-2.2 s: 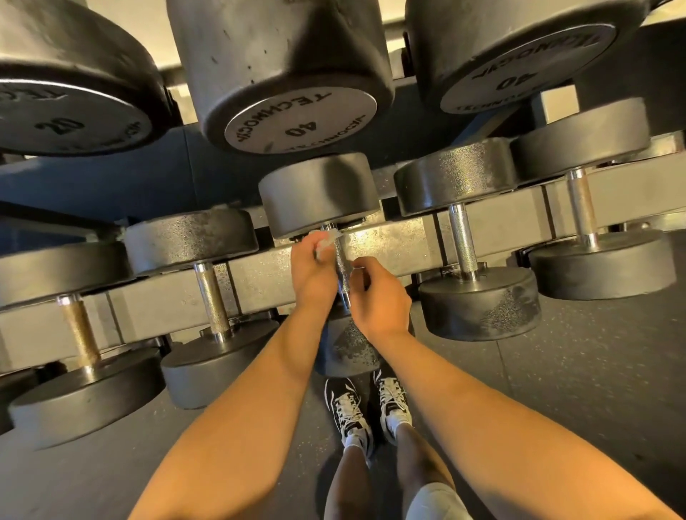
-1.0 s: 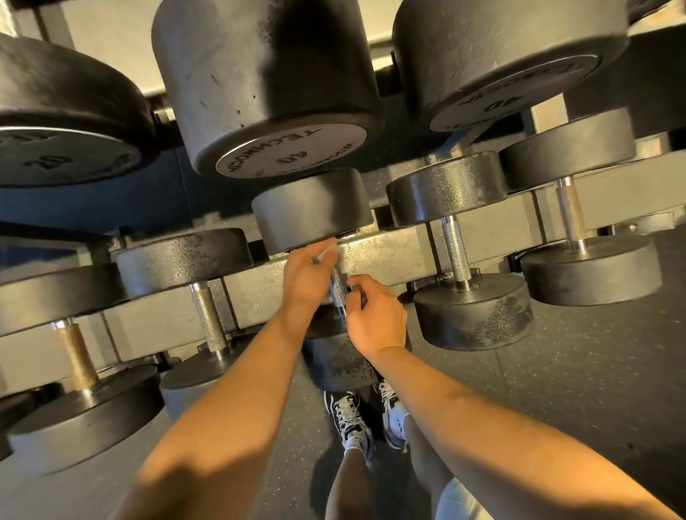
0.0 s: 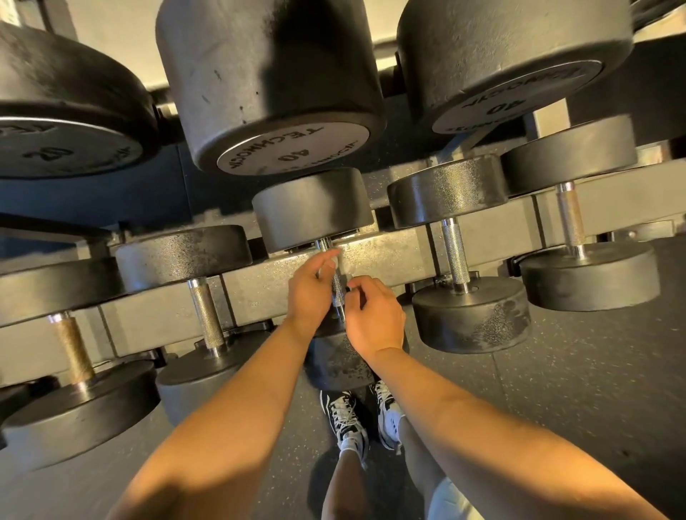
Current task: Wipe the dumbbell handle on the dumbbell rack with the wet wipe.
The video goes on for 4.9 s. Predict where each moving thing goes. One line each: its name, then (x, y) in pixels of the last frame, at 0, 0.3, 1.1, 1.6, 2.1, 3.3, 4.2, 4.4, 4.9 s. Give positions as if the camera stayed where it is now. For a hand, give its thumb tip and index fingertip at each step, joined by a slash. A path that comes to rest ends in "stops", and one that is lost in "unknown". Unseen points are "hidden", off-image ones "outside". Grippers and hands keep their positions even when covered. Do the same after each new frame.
white wet wipe: (333, 263) (321, 273) (322, 253) (334, 263) (338, 275) (342, 262) (327, 251) (332, 276) (335, 283)
left hand: (330, 263)/(340, 252) (329, 271)/(324, 262) (322, 253)/(323, 254) (338, 266)/(335, 252) (338, 276)/(342, 265) (333, 293)/(316, 270) (319, 290)/(320, 276) stops
right hand: (355, 290)/(350, 285) (355, 291)/(348, 285) (355, 291)/(346, 287) (353, 290)/(347, 286) (363, 289)/(355, 283) (363, 263)/(347, 260) (340, 261)/(333, 261) (338, 283)/(327, 285) (343, 287)/(327, 289)

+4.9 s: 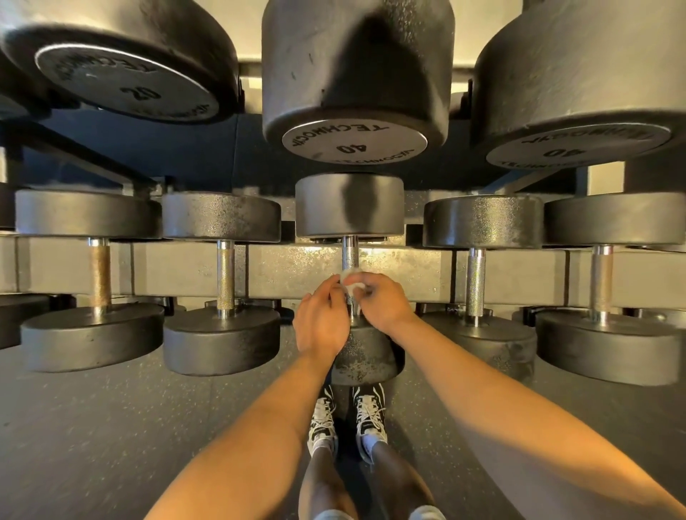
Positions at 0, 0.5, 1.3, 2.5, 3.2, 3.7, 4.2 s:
white wet wipe: (352, 281) (352, 291) (353, 277) (337, 254) (341, 279) (344, 298) (341, 307)
left hand: (333, 284)/(340, 272) (331, 296)/(337, 287) (329, 290)/(340, 280) (345, 250)/(349, 249) (349, 303)/(354, 301) (344, 292)/(353, 290) (337, 304)/(348, 290)
right hand: (357, 287)/(342, 285) (357, 299)/(342, 296) (358, 283)/(355, 280) (362, 290)/(359, 279) (374, 292)/(365, 290) (374, 296)/(365, 291) (365, 298)/(357, 290)

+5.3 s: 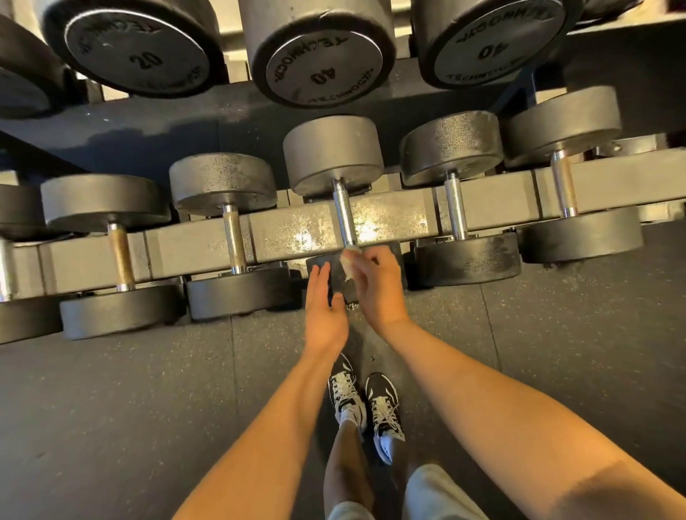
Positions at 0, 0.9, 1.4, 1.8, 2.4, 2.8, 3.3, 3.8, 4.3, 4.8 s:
white wet wipe: (349, 261) (393, 275) (362, 260) (329, 271) (329, 281) (335, 294) (282, 276) (33, 163) outside outside
left hand: (337, 296)/(325, 263) (350, 300)/(334, 269) (332, 293)/(327, 273) (339, 276)/(339, 256) (335, 291)/(318, 269) (334, 295)/(326, 271) (257, 270)/(250, 240) (26, 141)/outside outside outside
right hand: (358, 268)/(352, 261) (403, 296)/(399, 278) (379, 272)/(372, 257) (345, 264)/(333, 248) (362, 282)/(353, 246) (343, 291)/(331, 279) (315, 262)/(275, 248) (65, 144)/outside outside outside

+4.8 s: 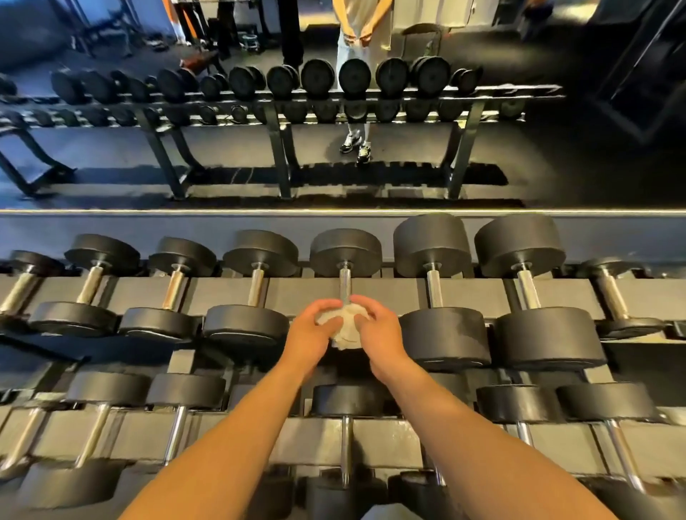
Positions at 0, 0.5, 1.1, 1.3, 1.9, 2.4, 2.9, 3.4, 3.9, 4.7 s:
white wet wipe: (345, 326) (343, 302) (326, 266) (335, 266) (338, 270) (344, 271) (344, 268) (338, 273) (338, 289) hidden
left hand: (337, 319)/(340, 303) (337, 296)/(338, 294) (328, 272)/(330, 269) (340, 266)/(346, 262) (338, 276)/(346, 268) (347, 270)/(349, 266) (346, 269)/(345, 265) (337, 276)/(343, 269) (338, 288)/(344, 281) (336, 303)/(341, 305)
right hand: (364, 319)/(353, 298) (357, 289)/(349, 284) (357, 279)/(352, 274) (358, 281)/(353, 274) stops

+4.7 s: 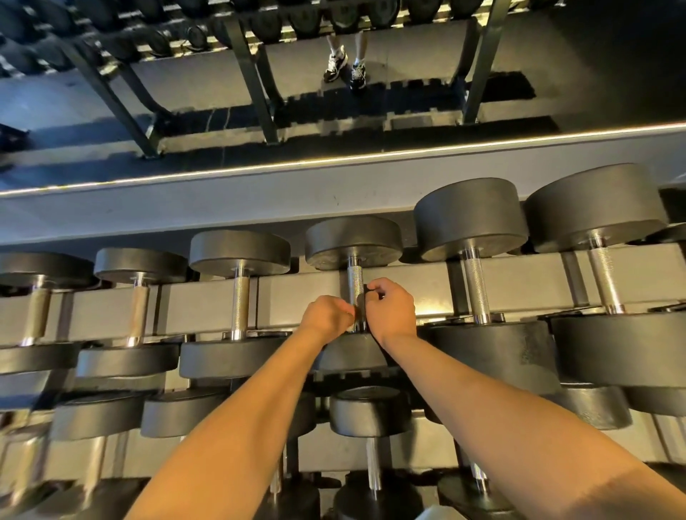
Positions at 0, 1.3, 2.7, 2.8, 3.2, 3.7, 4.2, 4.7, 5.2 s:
white wet wipe: hidden (350, 270) (353, 277) (355, 287) (354, 274) (357, 274) (354, 268) (355, 269) (356, 319)
left hand: (347, 317)/(354, 319) (343, 291)/(355, 286) (342, 289)/(360, 293) (342, 288)/(360, 291) (340, 289)/(358, 290) (340, 289)/(359, 290) (342, 288)/(357, 287) (342, 290)/(359, 291) (336, 298)/(350, 298)
right hand: (372, 292)/(367, 285) (358, 269)/(354, 259) (359, 277)/(354, 268) (364, 289)/(357, 283) (360, 274)/(356, 267) (359, 282)/(354, 270) (355, 268)/(356, 265) (360, 266)/(358, 263) (359, 325)/(361, 318)

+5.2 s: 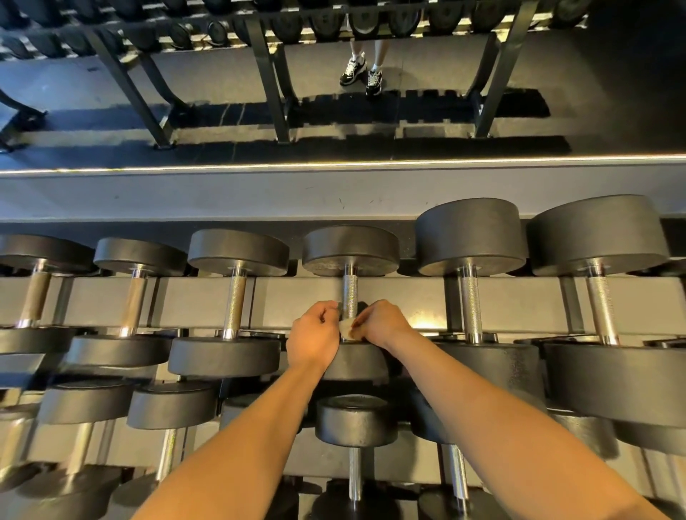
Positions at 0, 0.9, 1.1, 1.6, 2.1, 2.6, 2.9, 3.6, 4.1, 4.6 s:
white wet wipe: (348, 328) (353, 279) (348, 300) (343, 309) (339, 273) (353, 304) (355, 280) (354, 288) (336, 284) (339, 282)
left hand: (329, 306)/(344, 307) (328, 311)/(340, 306) (328, 311)/(337, 305) (330, 310)/(336, 303) (332, 278)/(340, 270) (350, 299)/(360, 298) (354, 282)/(361, 274) (352, 296)/(366, 298) (341, 299)/(350, 290) (339, 290)/(342, 282)
right hand: (351, 334)/(353, 327) (353, 282)/(356, 272) (352, 306)/(353, 295) (343, 310)/(341, 309) (360, 303)/(354, 297) (364, 308)/(354, 304) (367, 308)/(358, 304) stops

